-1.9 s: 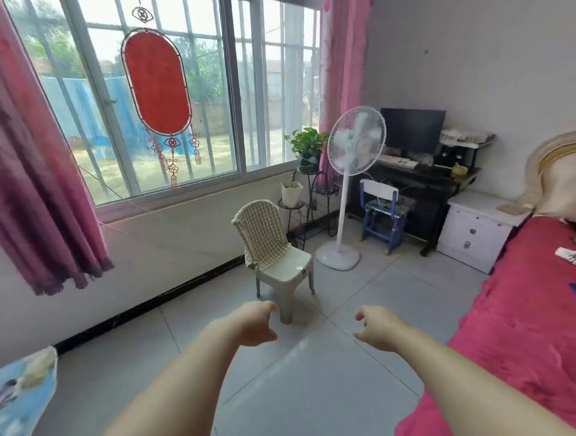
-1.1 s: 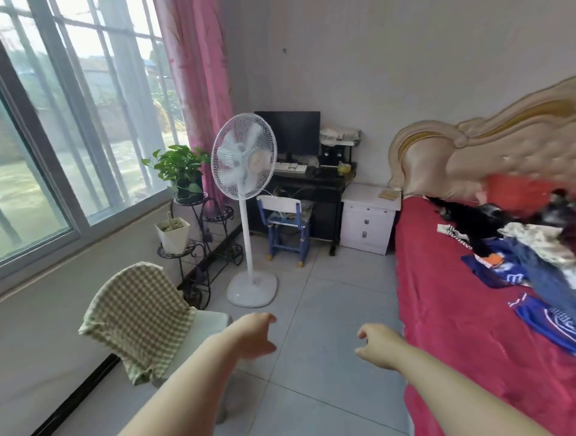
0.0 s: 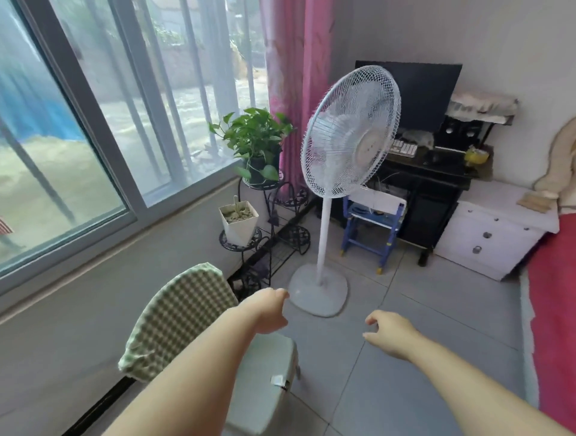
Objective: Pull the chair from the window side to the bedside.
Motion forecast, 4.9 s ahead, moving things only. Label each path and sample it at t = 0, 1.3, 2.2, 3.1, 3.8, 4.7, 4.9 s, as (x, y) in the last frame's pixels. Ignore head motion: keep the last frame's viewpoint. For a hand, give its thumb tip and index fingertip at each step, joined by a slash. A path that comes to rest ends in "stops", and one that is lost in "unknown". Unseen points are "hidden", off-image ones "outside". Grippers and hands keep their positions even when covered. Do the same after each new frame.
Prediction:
small chair with green checked cover: (239, 360) (239, 360) (215, 348) (217, 349) (289, 325) (437, 295) (443, 286)
left hand: (282, 317)/(285, 290) (208, 285)/(213, 269) (186, 301)/(176, 272) (189, 295)/(182, 272) (267, 258)/(264, 230) (416, 234)/(416, 212) (419, 233)/(421, 211)
right hand: (363, 330)/(367, 318) (288, 334)/(296, 328) (263, 394)/(276, 390) (280, 373)/(287, 370) (365, 381)/(373, 380) (508, 367)/(517, 368) (508, 354)/(517, 355)

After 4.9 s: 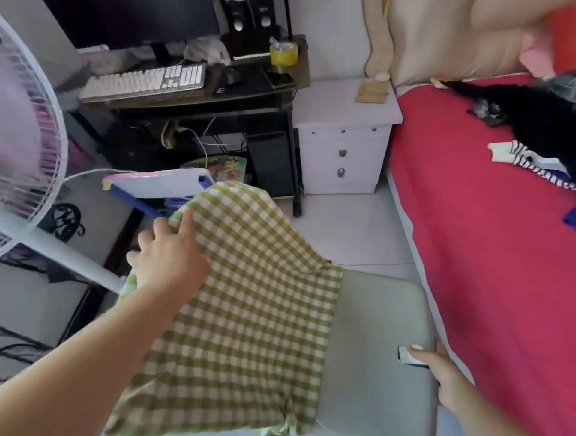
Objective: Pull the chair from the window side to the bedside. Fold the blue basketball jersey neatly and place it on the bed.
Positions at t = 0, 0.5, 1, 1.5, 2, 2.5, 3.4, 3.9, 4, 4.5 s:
small chair with green checked cover: (284, 319) (295, 280) (300, 280) (301, 287) (338, 275) (338, 275) hidden hidden hidden hidden
left hand: (198, 250)/(184, 203) (232, 235)/(218, 202) (252, 237)/(238, 205) (268, 243)/(266, 212) (349, 215)/(353, 188) (565, 189)/(561, 167) outside outside outside outside
right hand: (405, 349)/(415, 335) (374, 302)/(380, 293) (373, 302)/(376, 295) (374, 303)/(382, 293) (434, 269)/(444, 252) outside outside outside outside outside

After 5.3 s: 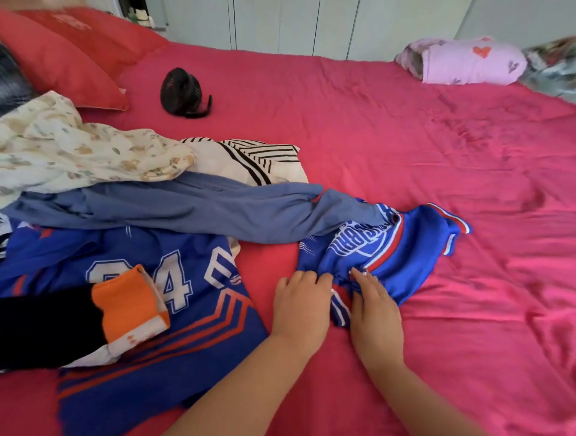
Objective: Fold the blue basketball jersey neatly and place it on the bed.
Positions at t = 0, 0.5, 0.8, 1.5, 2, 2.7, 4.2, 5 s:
blue basketball jersey: (378, 252) (382, 345) outside hidden hidden hidden hidden (313, 402)
left hand: (328, 309)/(328, 295) outside/(341, 401) outside unknown
right hand: (357, 294)/(353, 268) (464, 321)/(458, 349) unknown

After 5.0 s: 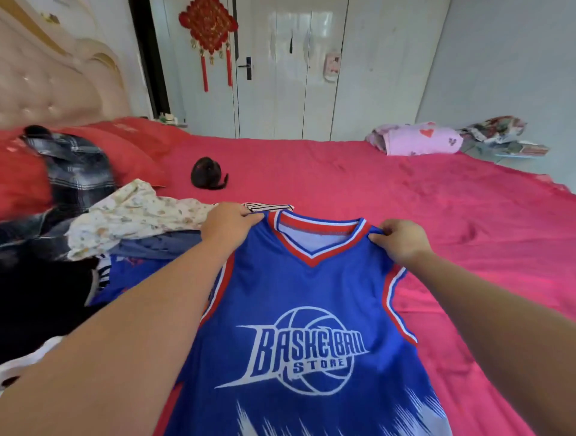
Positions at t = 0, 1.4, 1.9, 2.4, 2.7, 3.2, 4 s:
blue basketball jersey: (306, 342) outside outside outside outside outside outside
left hand: (260, 210)/(248, 229) outside (210, 330)/(205, 324) (235, 370)/(224, 334) outside outside outside
right hand: (372, 235)/(376, 242) outside (407, 348)/(404, 333) (397, 382)/(401, 349) outside outside (413, 361)/(415, 330)

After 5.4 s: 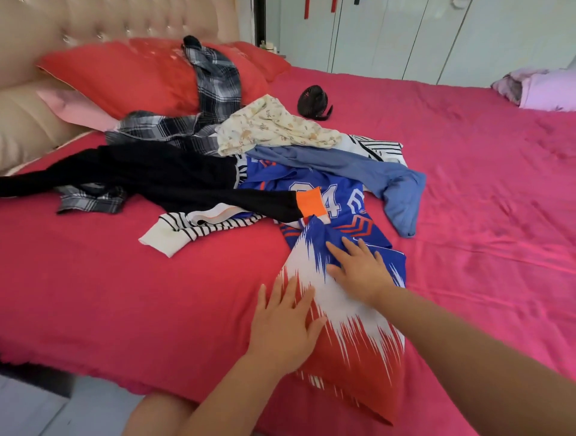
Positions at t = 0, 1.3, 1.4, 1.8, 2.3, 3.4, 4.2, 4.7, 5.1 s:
blue basketball jersey: (344, 315) (364, 310) (389, 309) outside outside outside outside stops
blue basketball shorts: (324, 200) (324, 200) (324, 200) (324, 200) (324, 200) (324, 200) (324, 200) (329, 207) (386, 249)
left hand: (322, 311)/(312, 276) (318, 278)/(323, 254) (340, 276)/(340, 251) (522, 279)/(508, 252) outside outside (335, 250)/(328, 224) (353, 238)/(347, 243) (494, 305)/(481, 306)
right hand: (328, 262)/(328, 239) (407, 302)/(400, 267) (434, 297)/(424, 260) outside outside outside (379, 259)/(380, 234) (395, 251)/(385, 253) (422, 251)/(403, 245)

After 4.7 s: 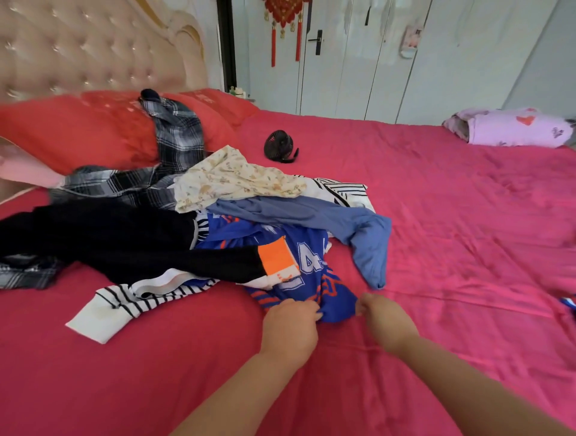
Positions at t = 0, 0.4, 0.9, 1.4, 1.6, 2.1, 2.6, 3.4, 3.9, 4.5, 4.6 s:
blue basketball shorts: (292, 265) (344, 306) (444, 379) (447, 382) (420, 393) (429, 397) (396, 335) (372, 327) (412, 361) (407, 353) (407, 369)
left hand: (318, 303)/(312, 307) (474, 396)/(460, 393) (373, 352)/(366, 320) (312, 314)/(318, 279) (338, 289)/(340, 270) (399, 310)/(380, 305) (346, 212)/(336, 206) (299, 372)/(323, 327) outside/(362, 416) (301, 411)/(322, 409) (303, 432)/(318, 428)
right hand: (366, 310)/(356, 312) (390, 321)/(371, 313) (561, 362)/(527, 337) (434, 392)/(414, 395) outside (573, 429)/(564, 401) (558, 329)/outside (501, 435)/(462, 373) outside outside outside

